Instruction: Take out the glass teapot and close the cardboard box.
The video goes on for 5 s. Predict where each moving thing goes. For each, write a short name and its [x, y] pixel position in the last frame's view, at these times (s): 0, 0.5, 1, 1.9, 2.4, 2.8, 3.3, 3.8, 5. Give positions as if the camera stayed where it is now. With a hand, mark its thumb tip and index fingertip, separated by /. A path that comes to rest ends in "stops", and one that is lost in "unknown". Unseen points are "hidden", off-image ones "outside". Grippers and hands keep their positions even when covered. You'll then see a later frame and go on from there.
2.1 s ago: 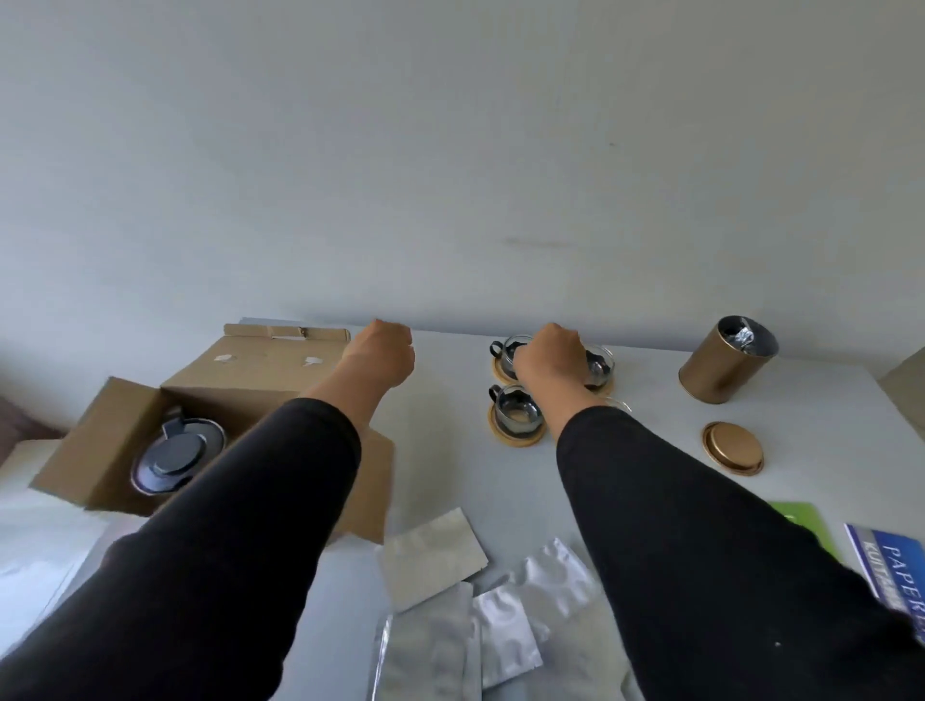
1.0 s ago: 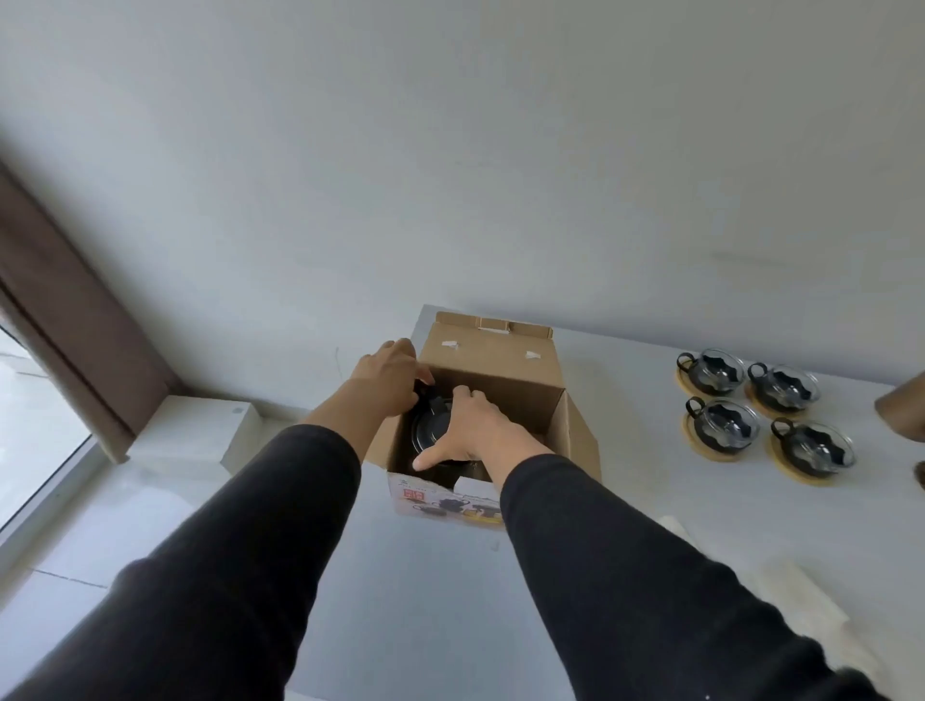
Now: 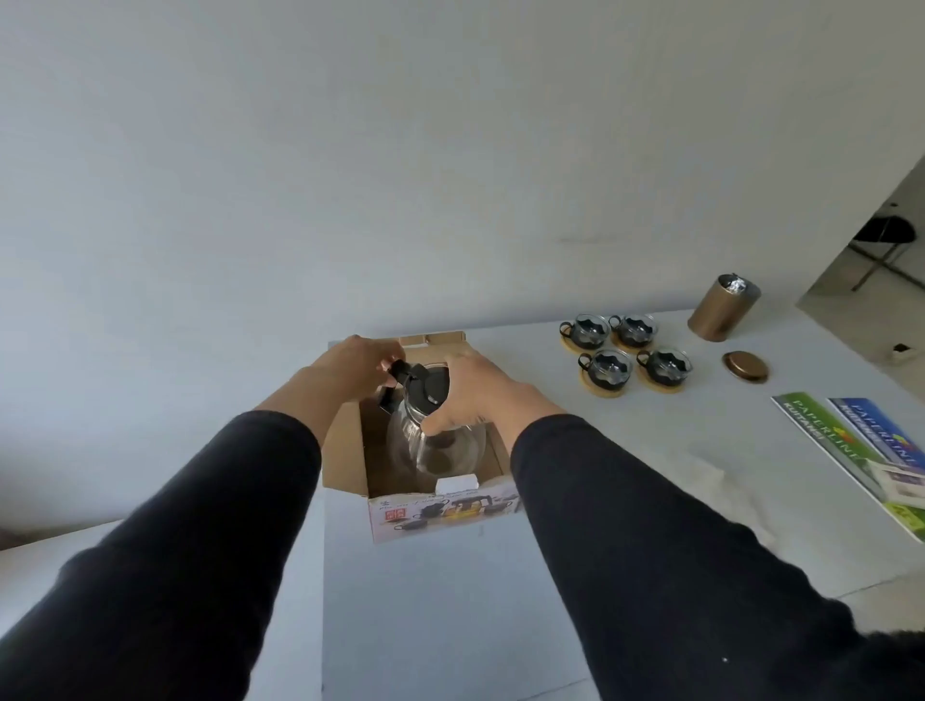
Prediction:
glass teapot with black lid: [434, 422] [527, 328] [547, 334] [532, 356] [538, 347] stops
red printed cardboard box: [431, 465] [431, 465] [431, 465] [431, 465] [431, 465] [431, 465] [436, 442] [447, 442] [434, 443]
left hand: [390, 375]/[401, 361] [483, 273]/[497, 266] [523, 285]/[523, 303] [517, 307]/[514, 324] [511, 304]/[502, 318] [431, 352]/[413, 339] [365, 482]/[310, 421] [411, 467]/[390, 438] [346, 350]/[342, 366]
right hand: [417, 435]/[442, 380] [522, 327]/[545, 291] [551, 330]/[563, 298] [539, 347]/[551, 304] [541, 308]/[553, 286] [529, 388]/[536, 377] [523, 453]/[536, 453] [516, 466]/[524, 441] [485, 336]/[483, 360]

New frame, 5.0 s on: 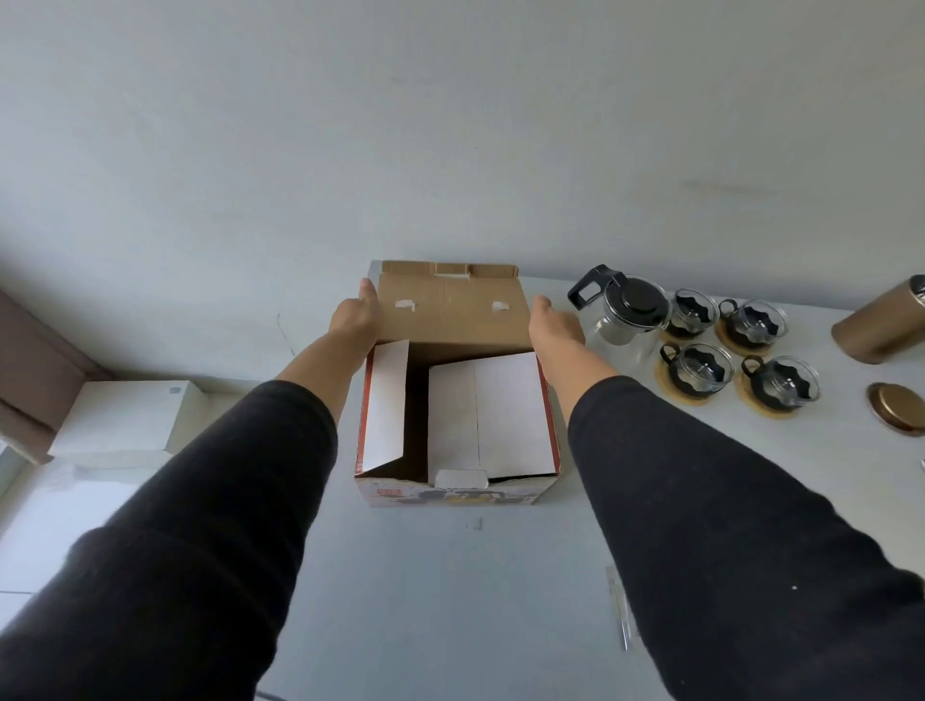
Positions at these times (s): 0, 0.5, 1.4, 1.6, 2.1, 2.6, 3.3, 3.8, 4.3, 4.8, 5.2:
red printed cardboard box: [457, 408] [462, 406] [461, 424] [461, 422] [463, 422] [461, 422] [462, 427] [464, 419] [459, 419] stops
left hand: [369, 285]/[367, 300] [324, 242]/[380, 271] [375, 443]/[363, 428] [374, 447]/[366, 438] [375, 445]/[375, 448] [373, 454]/[371, 452] [375, 462]/[363, 425] [431, 481]/[430, 440] [414, 467]/[408, 431] [450, 485]/[434, 435] [445, 471]/[427, 439]
right hand: [543, 302]/[535, 330] [607, 293]/[556, 313] [540, 472]/[582, 446] [544, 467]/[565, 447] [494, 487]/[496, 464] [494, 488]/[482, 484] [495, 491]/[524, 465] [545, 482]/[556, 422] [567, 459]/[562, 423] [501, 482]/[502, 437] [485, 468]/[503, 443]

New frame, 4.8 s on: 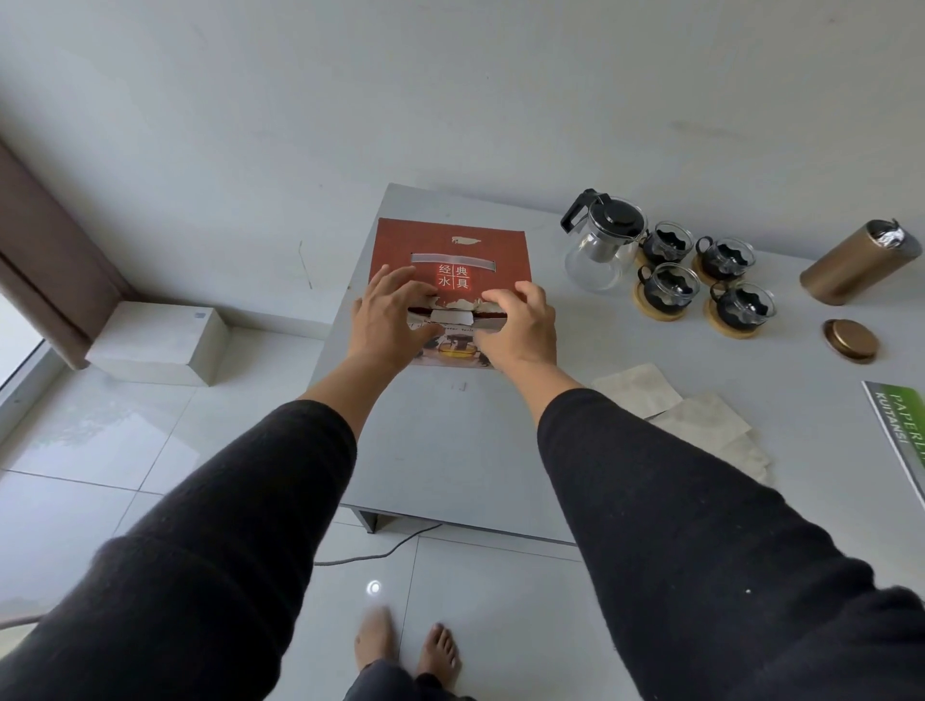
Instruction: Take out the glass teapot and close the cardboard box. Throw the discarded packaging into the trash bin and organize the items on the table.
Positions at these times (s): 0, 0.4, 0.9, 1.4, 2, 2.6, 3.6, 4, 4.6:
red printed cardboard box: [451, 289] [449, 289] [450, 279] [455, 193] [461, 192] [457, 202] stops
bunch of silver foil wrappers: [691, 416] [691, 416] [691, 416] [691, 416] [691, 416] [691, 416] [691, 416] [680, 437] [666, 421]
left hand: [439, 327]/[430, 289] [436, 315]/[424, 292] [420, 283]/[394, 249] [420, 191]/[403, 160] [425, 196]/[414, 167] [453, 208]/[420, 177] [641, 416]/[567, 396] [642, 402]/[585, 383] [661, 423]/[623, 391]
right hand: [481, 328]/[486, 296] [469, 316]/[486, 299] [493, 294]/[515, 266] [494, 211]/[509, 188] [495, 213]/[507, 191] [531, 235]/[557, 205] [741, 426]/[771, 424] [723, 428]/[764, 436] [664, 413]/[707, 417]

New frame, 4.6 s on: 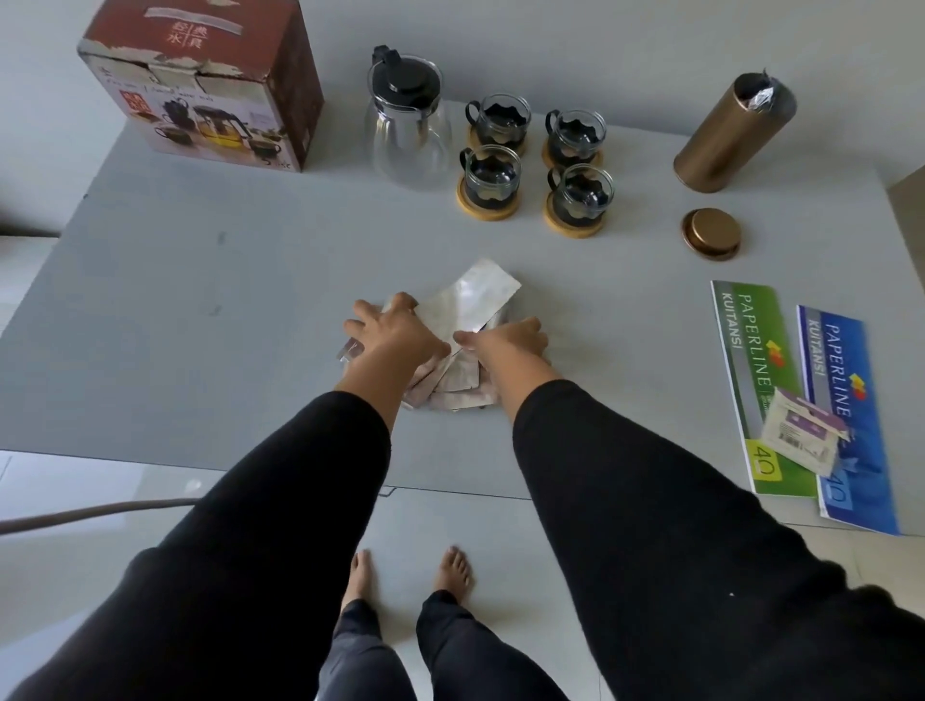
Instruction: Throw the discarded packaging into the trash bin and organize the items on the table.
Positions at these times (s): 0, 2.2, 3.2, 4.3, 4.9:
bunch of silver foil wrappers: [451, 340] outside hidden hidden hidden
left hand: [447, 343]/[414, 307] outside [838, 628]/[794, 621] outside/[881, 422] [772, 362]/[725, 386]
right hand: [446, 331]/[514, 333] outside [805, 679]/[839, 692] outside [859, 419]/[874, 430]

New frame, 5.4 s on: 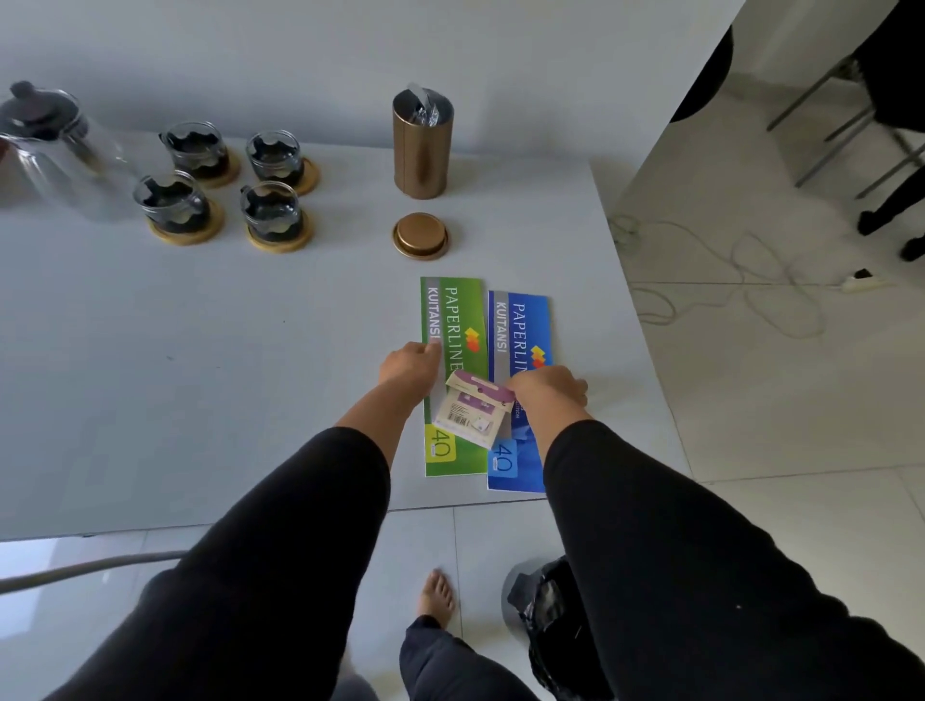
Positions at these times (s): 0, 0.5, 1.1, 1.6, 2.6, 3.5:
green Paperline receipt book: [454, 373] [451, 341] [461, 374] hidden hidden hidden
blue Paperline receipt book: [520, 384] [473, 379] [459, 369] [462, 371] [501, 282] [503, 224]
small white and purple packet: [473, 408] [454, 406] [456, 404] [467, 404] [499, 310] [506, 250]
left hand: [431, 339]/[432, 357] [460, 371]/[435, 352] [461, 383]/[426, 345] [463, 379]/[429, 367] [498, 289]/[474, 289] [499, 228]/[476, 227]
right hand: [511, 377]/[542, 383] [492, 366]/[511, 381] [492, 349]/[494, 341] [470, 360]/[488, 370] [497, 287]/[510, 298] [513, 222]/[520, 235]

